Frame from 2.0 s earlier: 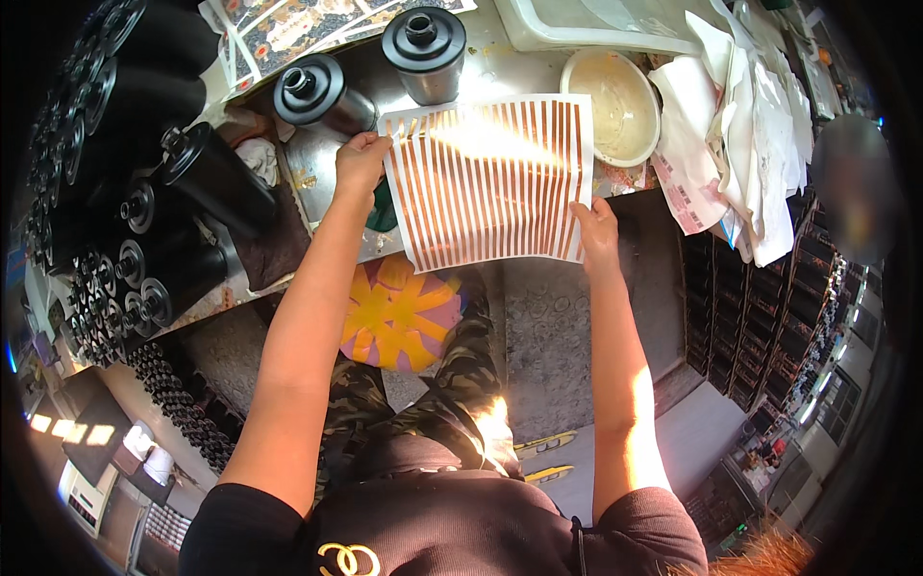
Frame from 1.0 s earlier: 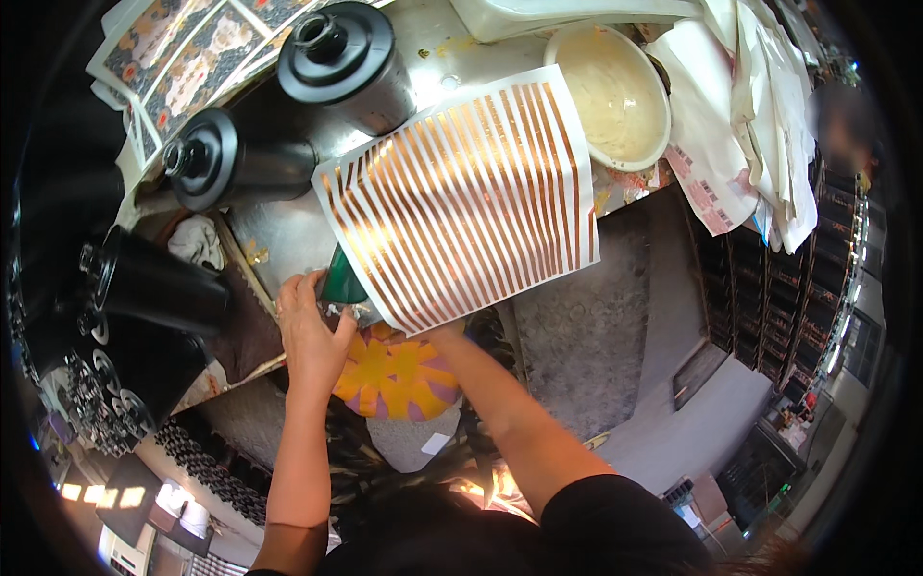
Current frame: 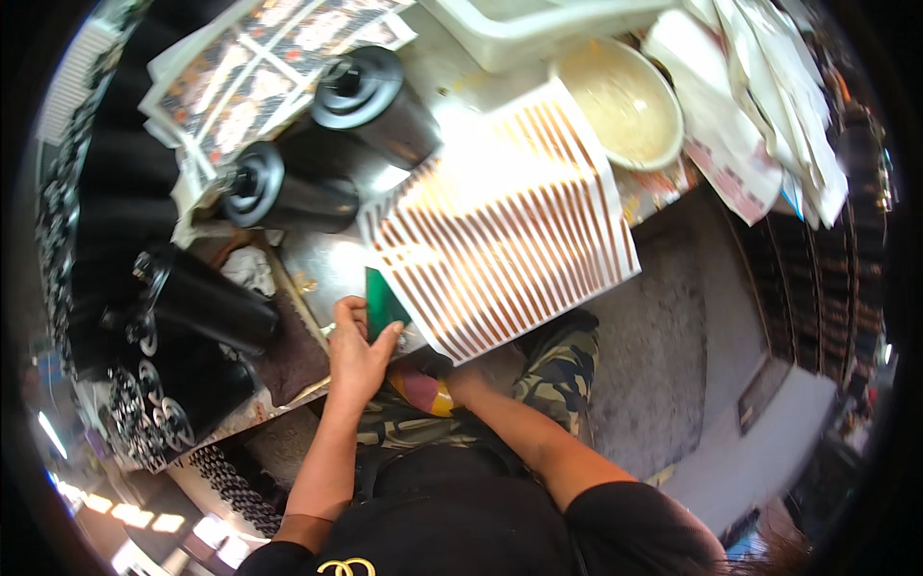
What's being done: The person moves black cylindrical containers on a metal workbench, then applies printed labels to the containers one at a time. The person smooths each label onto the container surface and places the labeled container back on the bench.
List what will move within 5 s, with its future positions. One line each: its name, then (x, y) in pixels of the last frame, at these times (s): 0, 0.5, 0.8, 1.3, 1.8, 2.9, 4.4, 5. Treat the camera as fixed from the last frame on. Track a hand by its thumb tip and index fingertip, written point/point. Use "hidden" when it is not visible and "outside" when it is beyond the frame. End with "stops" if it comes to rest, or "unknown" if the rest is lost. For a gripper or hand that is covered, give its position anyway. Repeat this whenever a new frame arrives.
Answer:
copper-striped decal sheet: (498, 228) (498, 228) (498, 228) (521, 191) (512, 186) (498, 201) (485, 233) (473, 220)
green plastic squeegee: (382, 305) (348, 285) (380, 284) (344, 274) stops
black cylindrical bottle: (378, 107) (378, 107) (377, 111) (692, 166) (741, 244) (704, 200) (701, 190) (701, 190)
left hand: (397, 324)/(366, 303) (356, 306)/(337, 281) (388, 298)/(362, 262) (469, 113)/(458, 91) (462, 109)/(454, 92) (477, 331)/(484, 319) (434, 344)/(440, 334) (349, 261)/(356, 246)
right hand: (455, 401)/(453, 384) (389, 175)/(444, 52) (337, 102)/(401, 2) (726, 157)/(801, 103) (760, 246)/(806, 226) (711, 188)/(780, 156) (493, 122)/(490, 111) (595, 164)/(610, 163)

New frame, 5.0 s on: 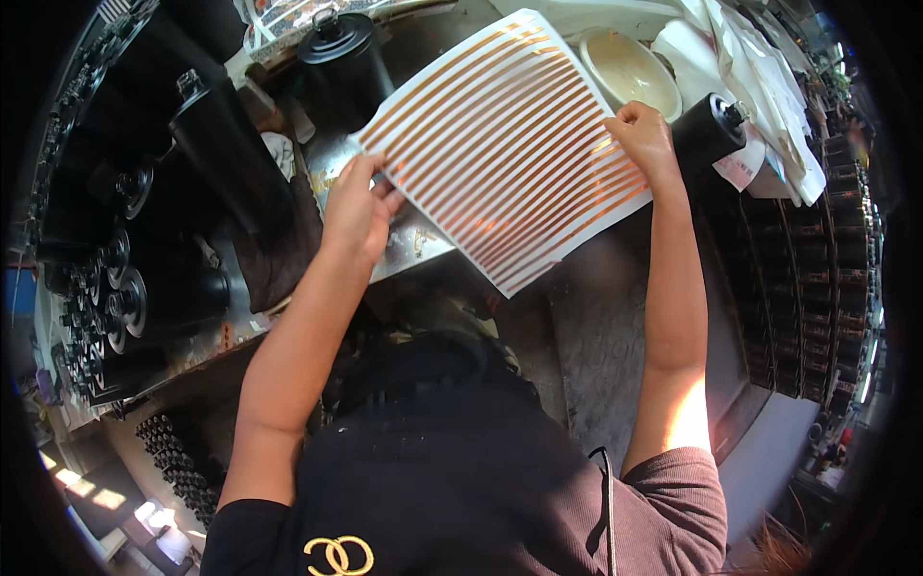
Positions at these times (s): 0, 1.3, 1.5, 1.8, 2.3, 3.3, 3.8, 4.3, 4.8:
right hand: (608, 123)/(619, 127) outside outside unknown

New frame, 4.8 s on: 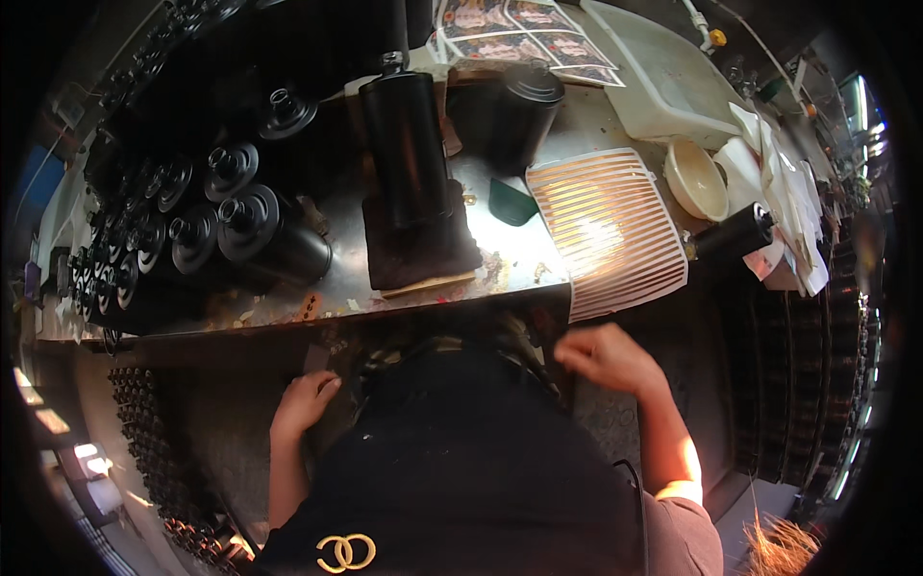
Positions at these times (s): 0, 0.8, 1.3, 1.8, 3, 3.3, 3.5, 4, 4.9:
green plastic squeegee: (511, 203) (499, 186) (495, 232) (530, 192) (549, 35) (546, 21) (561, 23) (629, 118) (635, 117)
black cylindrical bottle: (405, 148) (407, 148) (411, 165) (408, 168) (406, 175) (406, 178) stops
left hand: (338, 382)/(334, 379) (415, 165)/(374, 137) (412, 161)/(401, 154) (405, 166)/(376, 152) (400, 176)/(373, 157) (402, 178)/(374, 163) (400, 180)/(375, 164) (391, 178)/(372, 159) (390, 175)/(373, 160)
right hand: (564, 355)/(563, 353) (523, 199)/(516, 176) (446, 184)/(447, 176) (511, 144)/(539, 120) (516, 9)/outside outside outside (617, 72)/(620, 72) (613, 82)/(620, 97)

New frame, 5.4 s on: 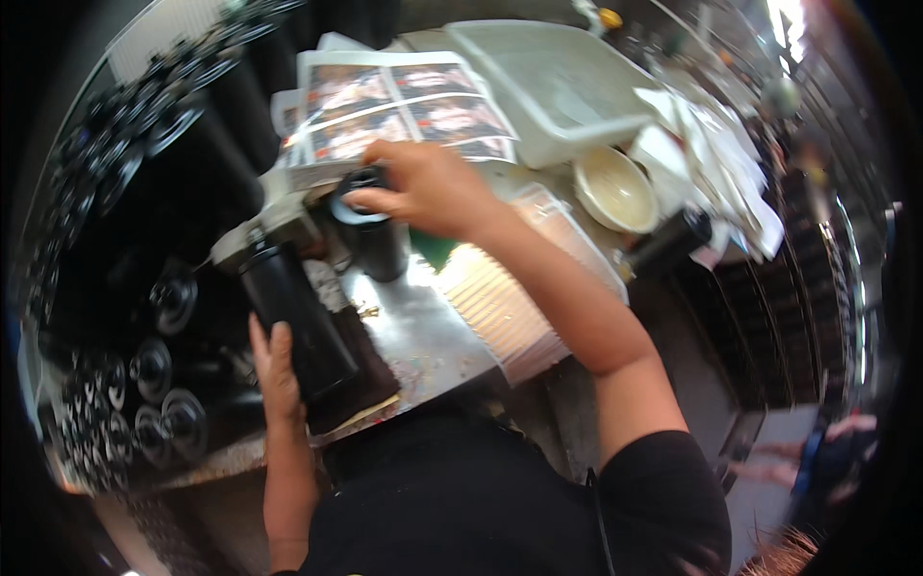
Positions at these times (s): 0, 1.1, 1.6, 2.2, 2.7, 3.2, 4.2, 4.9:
green plastic squeegee: (431, 246) (505, 164) (513, 185) (532, 194) (545, 200) (535, 143) (555, 206) (558, 237)
black cylindrical bottle: (372, 225) (356, 242) stops
stack of printed label sheets: (397, 108) (382, 112) (383, 120) (384, 121) (399, 131) (406, 120) (419, 130) (417, 129)
left hand: (281, 326)/(265, 303) (473, 279)/(464, 247) (418, 174)/(431, 169) (415, 171)/(430, 159) (411, 167)/(418, 166) (417, 154)/(428, 154) (415, 166)/(425, 168) (413, 165)/(423, 167)
right hand: (359, 199)/(374, 160) (456, 137)/(458, 134) (456, 153)/(456, 149) (461, 133)/(469, 132) (519, 142)/(505, 167) (507, 93)/(504, 105) (522, 165)/(524, 175) (530, 170)/(546, 169)

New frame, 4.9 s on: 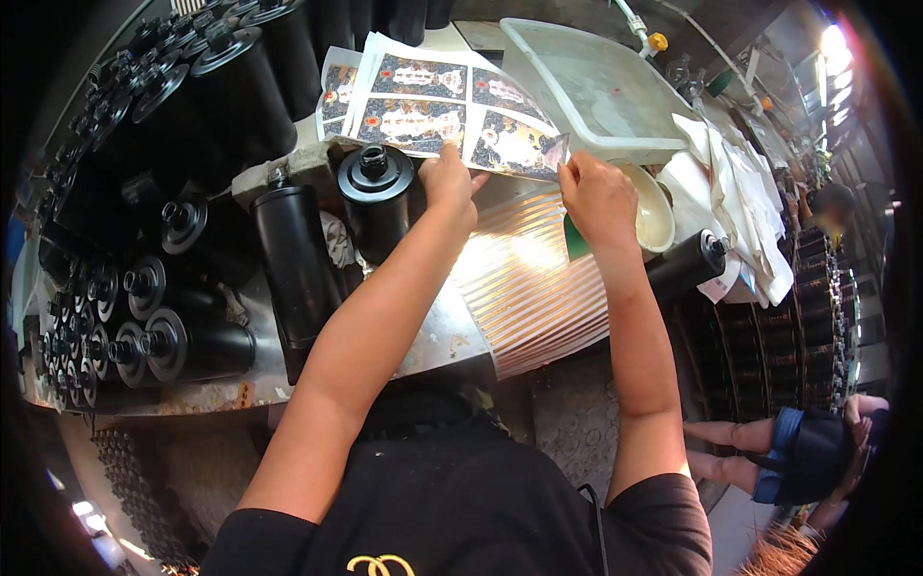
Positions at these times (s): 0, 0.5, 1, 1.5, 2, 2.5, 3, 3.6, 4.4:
green plastic squeegee: (575, 238) (595, 217) (588, 217) (585, 173) (627, 136) (636, 147) (514, 221) (387, 392) (411, 323)
stack of printed label sheets: (459, 107) (461, 108) (462, 107) (456, 104) (436, 102) stops
black and gold label decal: (516, 143) (523, 150) (520, 152) (533, 129) (598, 107) (548, 104) (384, 148) (295, 254) (321, 266)
left hand: (447, 142)/(457, 147) (447, 140)/(455, 144) (443, 139)/(456, 145) (451, 138)/(460, 147) (486, 291)/(506, 289) (346, 330)/(296, 261) (347, 334)/(284, 260) (333, 348)/(284, 259) (268, 220)/(280, 211)
right hand: (560, 167)/(576, 170) (582, 151)/(577, 173) (570, 161)/(572, 166) (576, 102)/(569, 107) (617, 112)/(622, 113) (591, 60)/(580, 26) (445, 82)/(425, 44) (336, 292)/(345, 230) (344, 253)/(361, 236)

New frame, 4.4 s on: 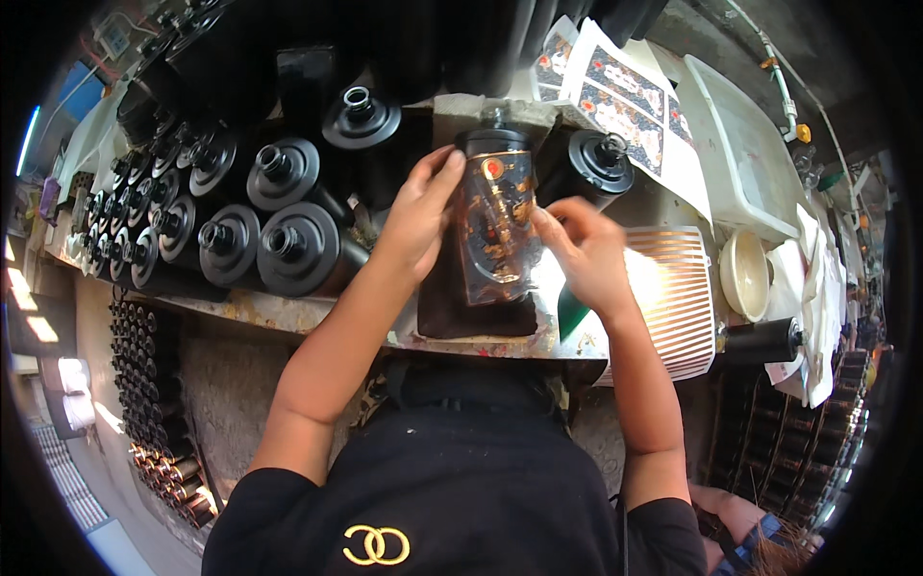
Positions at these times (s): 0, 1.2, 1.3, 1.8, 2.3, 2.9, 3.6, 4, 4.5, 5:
green plastic squeegee: (571, 311) (574, 283) (569, 272) (756, 190) (755, 208) (738, 231) (568, 309) (570, 312) (573, 331) (582, 342)
black and gold label decal: (498, 223) (495, 220) (494, 224) (716, 125) (746, 178) (677, 134) (497, 203) (492, 199) (490, 219) (489, 228)
left hand: (465, 156)/(459, 150) (468, 283)/(484, 282) (475, 293)/(490, 291) (467, 295)/(464, 279) (440, 259)/(438, 231) (470, 180)/(474, 168) (451, 216)/(444, 195) (441, 224)/(438, 225) (445, 261)/(434, 235) (442, 278)/(433, 244)
right hand: (534, 220)/(545, 209) (529, 187)/(533, 209) (515, 184)/(524, 197) (747, 115)/(741, 110) (755, 186)/(763, 191) (720, 104)/(706, 99) (555, 198)/(535, 206) (540, 213)/(542, 214) (525, 257)/(539, 227) (529, 276)/(534, 275)

